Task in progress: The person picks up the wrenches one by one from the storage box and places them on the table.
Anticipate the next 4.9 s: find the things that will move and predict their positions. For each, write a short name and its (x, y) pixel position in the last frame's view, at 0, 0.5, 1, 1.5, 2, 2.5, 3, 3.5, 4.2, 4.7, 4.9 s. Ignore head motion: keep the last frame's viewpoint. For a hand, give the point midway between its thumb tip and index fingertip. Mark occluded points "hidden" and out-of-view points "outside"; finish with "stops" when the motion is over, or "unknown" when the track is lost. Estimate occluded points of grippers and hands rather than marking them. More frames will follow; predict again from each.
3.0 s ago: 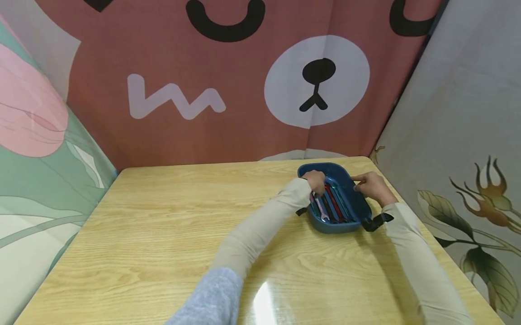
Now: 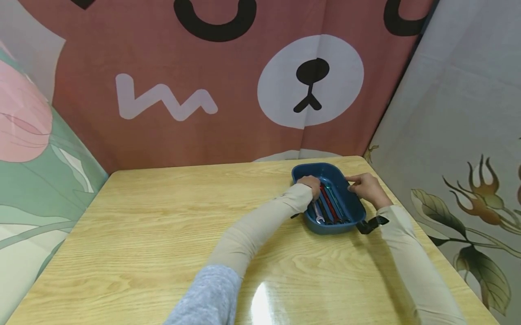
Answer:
green combination wrench: hidden hidden hidden hidden hidden (310, 203) (310, 200) (310, 197) (312, 193) stops
left hand: (316, 197) (318, 196) (319, 193) (321, 180) (321, 190) (323, 183) (320, 183) (319, 183) (320, 185) (317, 186) (315, 184)

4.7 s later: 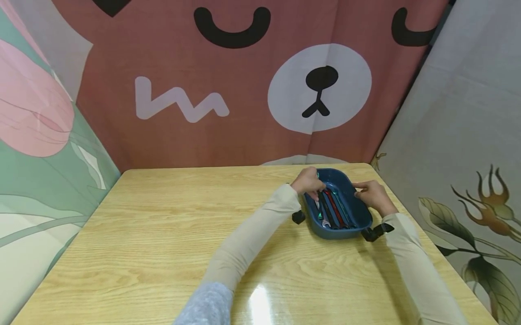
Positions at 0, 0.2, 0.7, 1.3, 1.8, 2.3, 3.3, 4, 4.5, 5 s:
green combination wrench: (318, 196) (318, 196) (316, 194) (313, 193) (311, 194) (306, 194) (293, 199) (288, 206) stops
left hand: (324, 190) (322, 188) (319, 185) (315, 183) (312, 182) (306, 183) (293, 188) (287, 197) (285, 198) (284, 201)

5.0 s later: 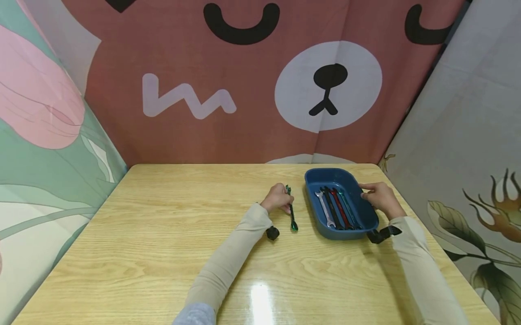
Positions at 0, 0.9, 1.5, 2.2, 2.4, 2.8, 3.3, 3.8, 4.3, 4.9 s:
left hand: (290, 199) (288, 203) (290, 204) (289, 202) (290, 193) (295, 183) (302, 178) (308, 176) (311, 175) (319, 176)

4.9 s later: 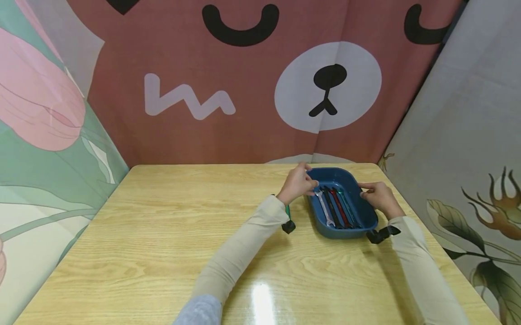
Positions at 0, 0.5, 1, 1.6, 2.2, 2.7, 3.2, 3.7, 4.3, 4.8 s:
left hand: (318, 176) (320, 178) (323, 180) (324, 179) (327, 186) (330, 184) (331, 182) (332, 184) (333, 185) (334, 189)

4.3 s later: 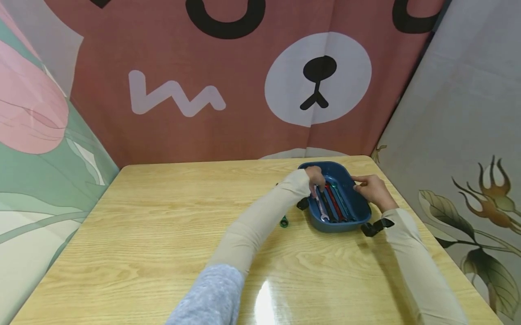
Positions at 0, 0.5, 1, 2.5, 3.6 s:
left hand: (326, 179) (327, 183) (327, 192) stops

